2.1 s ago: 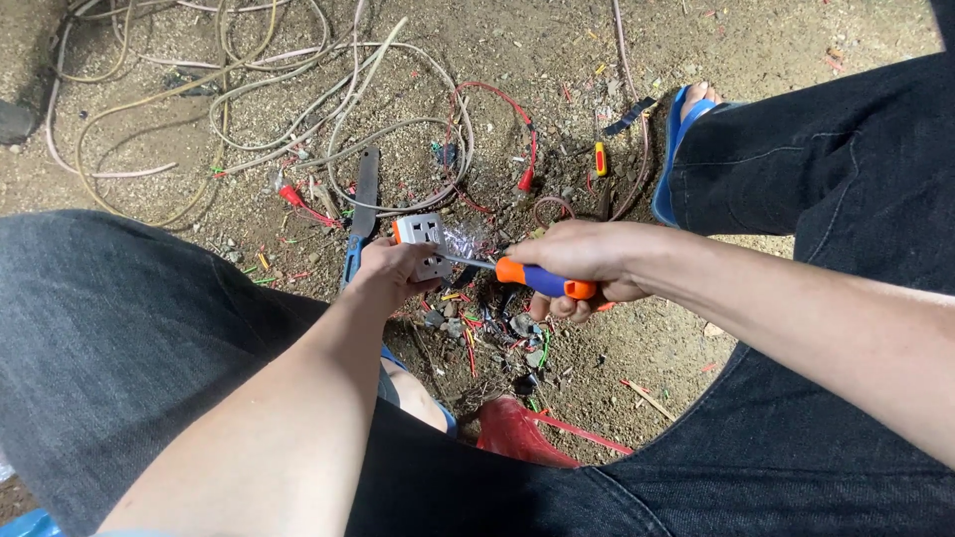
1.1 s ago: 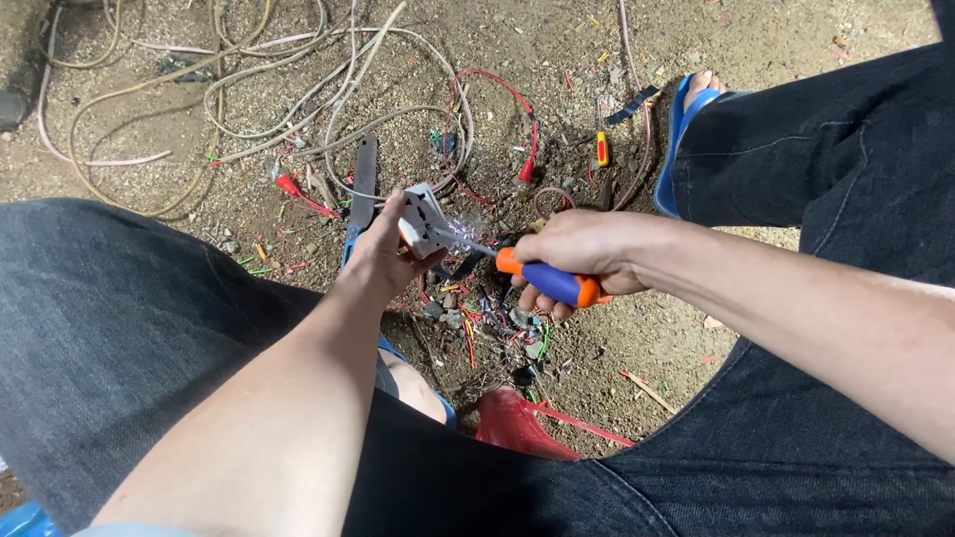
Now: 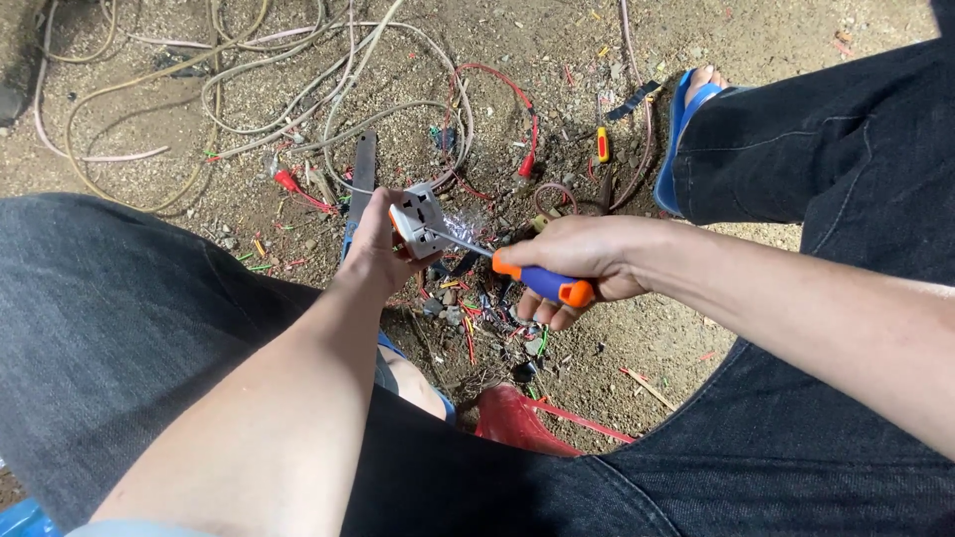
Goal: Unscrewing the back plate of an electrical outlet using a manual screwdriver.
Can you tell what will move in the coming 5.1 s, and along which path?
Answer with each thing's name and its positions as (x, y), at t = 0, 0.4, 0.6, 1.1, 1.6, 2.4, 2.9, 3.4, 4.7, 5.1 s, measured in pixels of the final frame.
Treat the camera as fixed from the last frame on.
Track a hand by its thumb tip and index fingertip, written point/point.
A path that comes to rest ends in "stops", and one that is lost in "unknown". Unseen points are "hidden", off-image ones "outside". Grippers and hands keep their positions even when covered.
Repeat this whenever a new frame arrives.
white and orange electrical outlet: (421, 221) (421, 223) (423, 224) (400, 210) (469, 154) (516, 113) (494, 125) (397, 184) (432, 200) (418, 200)
orange and purple screwdriver: (521, 270) (524, 270) (526, 272) (528, 244) (551, 162) (569, 137) (559, 150) (507, 226) (529, 247) (533, 224)
left hand: (403, 185)/(399, 204) (402, 189)/(400, 205) (408, 193)/(404, 207) (378, 186)/(386, 196) (434, 120)/(468, 147) (500, 136)/(496, 113) (487, 146)/(486, 137) (410, 197)/(392, 197) (438, 223)/(419, 192) (425, 219)/(399, 198)
right hand: (510, 251)/(525, 279) (513, 249)/(531, 275) (523, 252)/(525, 280) (526, 242)/(533, 246) (518, 157)/(536, 177) (525, 134)/(544, 141) (531, 133)/(538, 154) (493, 216)/(483, 248) (522, 255)/(529, 271) (524, 212)/(547, 224)

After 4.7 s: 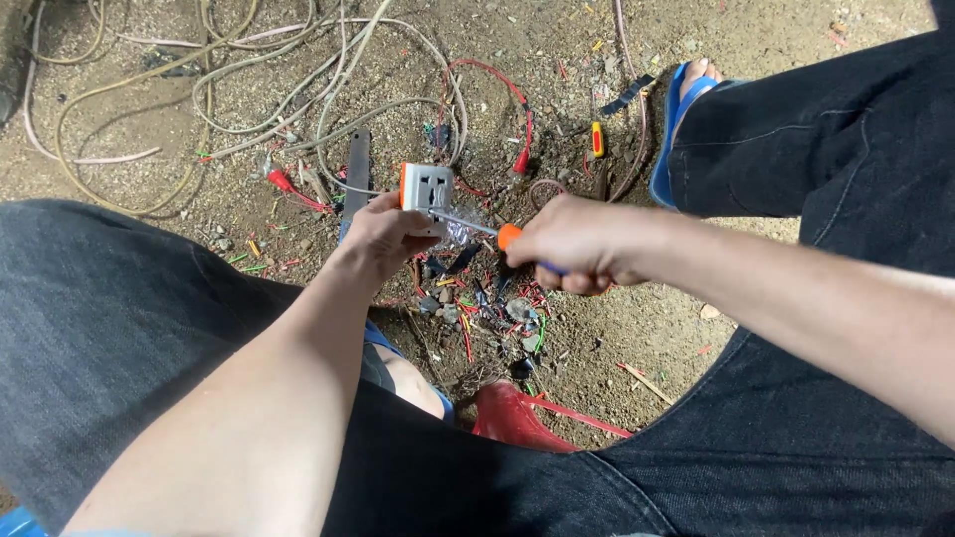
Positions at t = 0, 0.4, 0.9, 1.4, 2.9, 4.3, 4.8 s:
white and orange electrical outlet: (427, 198) (412, 199) (416, 212) (409, 213) (410, 218) (410, 227) (415, 232)
orange and purple screwdriver: (524, 245) (527, 222) (526, 239) (517, 243) (514, 261) stops
left hand: (433, 222)/(414, 191) (420, 218)/(393, 197) (419, 228)/(395, 205) (420, 214)/(393, 210) (418, 218)/(393, 218) (420, 226)/(396, 226) (423, 234)/(399, 230)
right hand: (517, 253)/(524, 268) (518, 210)/(542, 222) (519, 241)/(542, 251) (513, 240)/(525, 247) (521, 272)/(527, 276) (522, 273)/(527, 268) (518, 267)/(527, 262)

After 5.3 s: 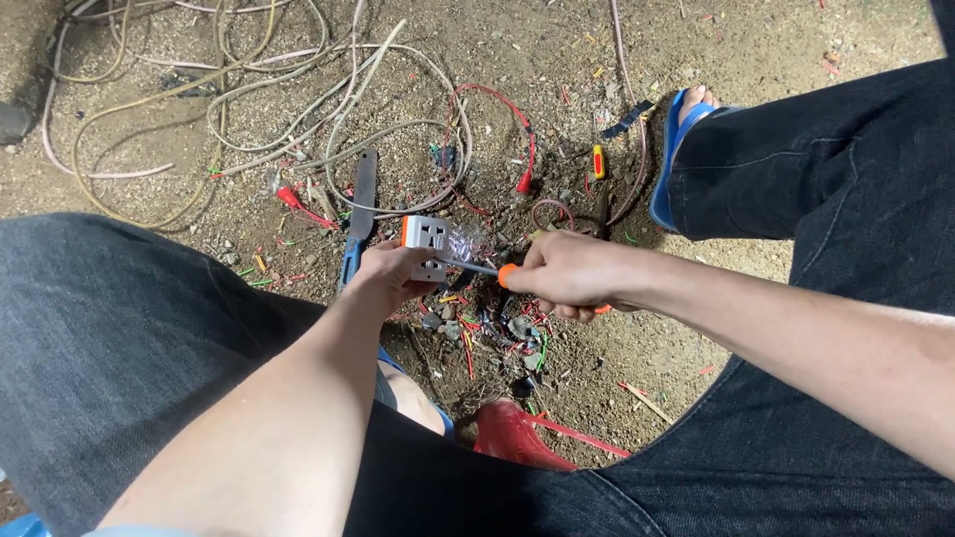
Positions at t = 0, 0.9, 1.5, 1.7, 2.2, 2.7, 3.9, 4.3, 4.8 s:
white and orange electrical outlet: (427, 246) (433, 244) (434, 242) (435, 242) (428, 238) (446, 169) (417, 211) (424, 226) (431, 230)
orange and purple screwdriver: (527, 280) (531, 285) (532, 286) (532, 289) (529, 286) (549, 202) (516, 264) (519, 269) (523, 270)
left hand: (433, 248)/(409, 244) (439, 246)/(418, 238) (439, 242)/(420, 237) (443, 242)/(424, 238) (435, 239)/(416, 239) (444, 171)/(437, 182) (417, 211)/(410, 222) (423, 228)/(415, 235) (428, 235)/(418, 235)
right hand: (522, 282)/(534, 291) (523, 271)/(538, 295) (524, 280)/(537, 301) (529, 292)/(540, 300) (525, 289)/(533, 295) (534, 191)/(544, 205) (505, 239)/(500, 273) (508, 247)/(506, 280) (514, 247)/(508, 284)

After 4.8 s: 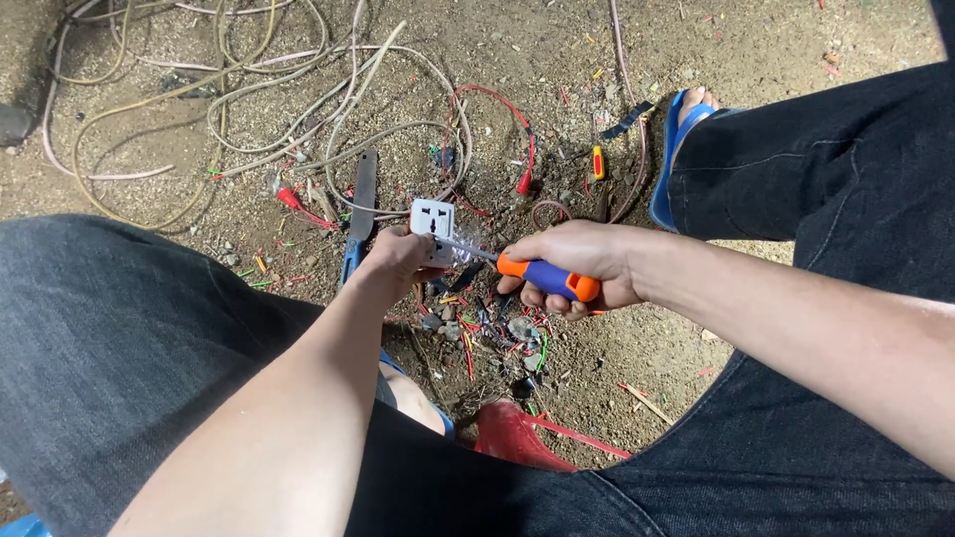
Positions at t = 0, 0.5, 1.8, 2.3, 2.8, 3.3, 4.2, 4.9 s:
white and orange electrical outlet: (433, 230) (441, 234) (447, 255) (445, 262) (444, 260) (433, 255) (431, 255) (425, 253)
orange and purple screwdriver: (525, 270) (529, 264) (540, 280) (538, 282) (535, 287) (530, 290) (537, 295) (527, 290)
left hand: (430, 235)/(420, 235) (433, 240)/(431, 234) (441, 260)/(439, 257) (440, 268)/(438, 262) (438, 266)/(435, 258) (431, 263)/(417, 243) (445, 256)/(421, 251) (439, 253)/(413, 249)
right hand: (517, 247)/(511, 284) (518, 245)/(511, 284) (540, 285)/(548, 295) (532, 289)/(546, 299) (538, 291)/(546, 299) (525, 291)/(535, 305) (535, 299)/(543, 300) (521, 291)/(529, 303)

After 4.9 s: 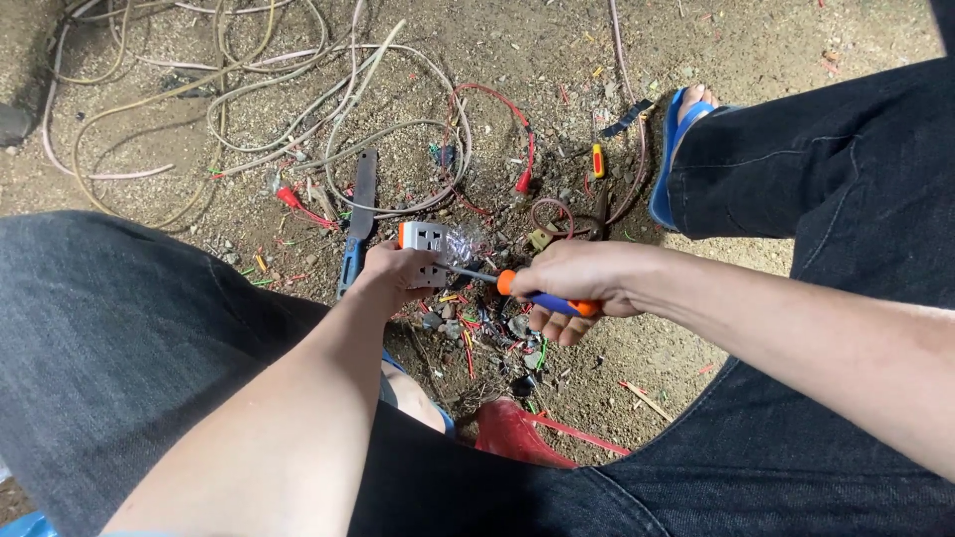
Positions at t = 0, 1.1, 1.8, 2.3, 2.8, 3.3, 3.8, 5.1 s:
right hand: (520, 290)/(528, 302) (522, 278)/(530, 276) (534, 281)/(543, 299) (526, 284)/(535, 305) (528, 279)/(532, 310) (522, 284)/(531, 311) (525, 287)/(533, 307) (528, 301)/(544, 316)

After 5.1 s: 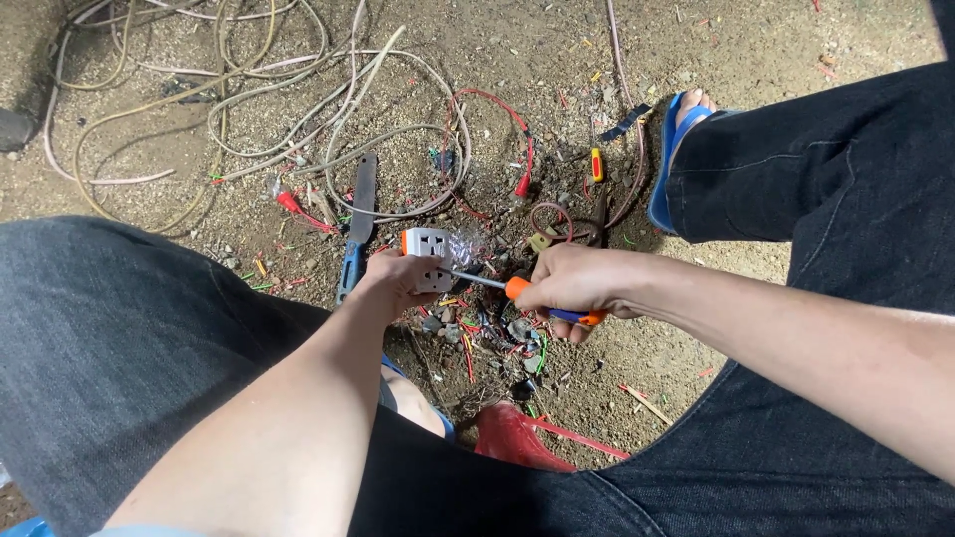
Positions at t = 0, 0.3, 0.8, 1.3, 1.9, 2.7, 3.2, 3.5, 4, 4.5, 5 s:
white and orange electrical outlet: (427, 258) (425, 254) (408, 216) (395, 218) (409, 221) (417, 250) stops
orange and purple screwdriver: (533, 295) (529, 294) (509, 279) (506, 273) (507, 265) (523, 277) (516, 286) (516, 294) stops
left hand: (439, 259)/(417, 256) (438, 248)/(415, 251) (367, 198)/(401, 211) (360, 218)/(380, 213) (364, 198)/(395, 204) (396, 207)/(406, 225) stops
right hand: (527, 303)/(543, 318) (524, 298)/(540, 312) (496, 277)/(503, 288) (492, 261)/(500, 280) (496, 251)/(497, 276) (516, 270)/(530, 282) (508, 281)/(522, 295) (515, 297)/(522, 297) stops

